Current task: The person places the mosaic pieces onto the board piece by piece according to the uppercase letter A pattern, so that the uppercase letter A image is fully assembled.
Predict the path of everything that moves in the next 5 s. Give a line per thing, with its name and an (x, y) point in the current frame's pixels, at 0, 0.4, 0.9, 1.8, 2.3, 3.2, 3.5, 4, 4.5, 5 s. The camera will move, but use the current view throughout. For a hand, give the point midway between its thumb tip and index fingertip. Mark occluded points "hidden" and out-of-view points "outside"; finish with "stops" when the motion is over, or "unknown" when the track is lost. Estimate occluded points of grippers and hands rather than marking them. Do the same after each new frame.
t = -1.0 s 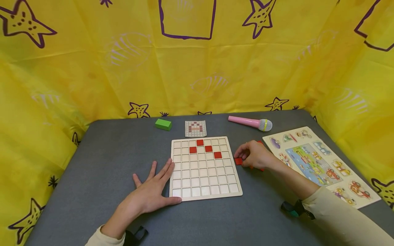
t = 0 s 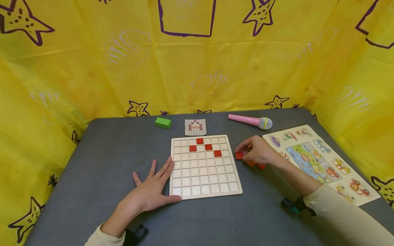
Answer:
red square mosaic tile: (239, 156) (236, 154) (232, 153) (218, 154) (212, 154) (193, 156) (189, 156) (186, 156) stops
right hand: (239, 157) (236, 155) (231, 155) (220, 156) (211, 156) (191, 158) (188, 158) (185, 158) stops

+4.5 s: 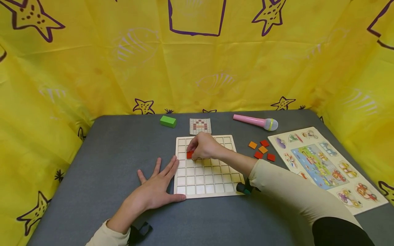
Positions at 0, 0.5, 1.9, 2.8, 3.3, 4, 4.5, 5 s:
right hand: (189, 157) (188, 156) (188, 158) (204, 151) (224, 147) (252, 145) (256, 151) (256, 155)

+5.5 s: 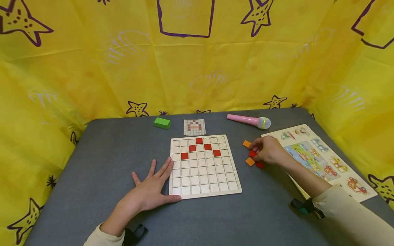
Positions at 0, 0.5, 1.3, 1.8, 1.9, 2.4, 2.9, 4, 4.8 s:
red square mosaic tile: (252, 154) (253, 155) (249, 152) (240, 153) (238, 154) (229, 157) (222, 159) (218, 160) (218, 161)
right hand: (250, 155) (251, 157) (248, 154) (238, 155) (236, 156) (227, 159) (221, 162) stops

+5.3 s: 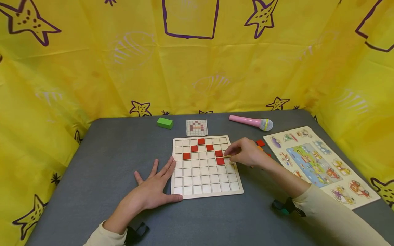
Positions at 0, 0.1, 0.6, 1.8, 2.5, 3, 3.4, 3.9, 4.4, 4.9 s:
red square mosaic tile: (262, 166) (262, 166) (262, 166) (262, 166) (262, 165) (262, 164) (261, 163) (258, 162) (251, 161) (242, 159)
right hand: (226, 159) (229, 159) (243, 158) (261, 169) (261, 168) (262, 167) (261, 165) (257, 164) (250, 162) (241, 160)

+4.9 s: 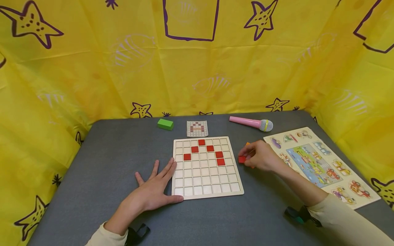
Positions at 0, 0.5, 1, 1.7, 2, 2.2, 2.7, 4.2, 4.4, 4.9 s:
red square mosaic tile: (242, 159) (231, 158) (219, 159) (205, 162) (200, 163) (197, 163) (191, 163) (188, 164) stops
right hand: (241, 161) (229, 160) (218, 162) (204, 165) (199, 166) (196, 166) (190, 167) (186, 168) (186, 167) (192, 164)

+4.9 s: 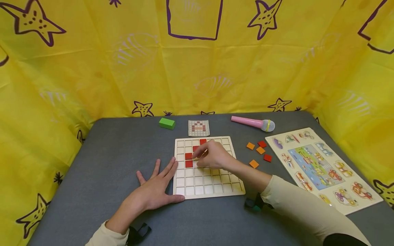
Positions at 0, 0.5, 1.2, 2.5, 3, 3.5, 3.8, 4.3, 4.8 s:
red square mosaic tile: (268, 158) (268, 158) hidden (267, 158) (268, 158) (268, 158) (265, 158) (258, 157) (248, 157)
right hand: (194, 164) (210, 159) (238, 155) (265, 159) (266, 160) (267, 159) (264, 159) (256, 158) (247, 159)

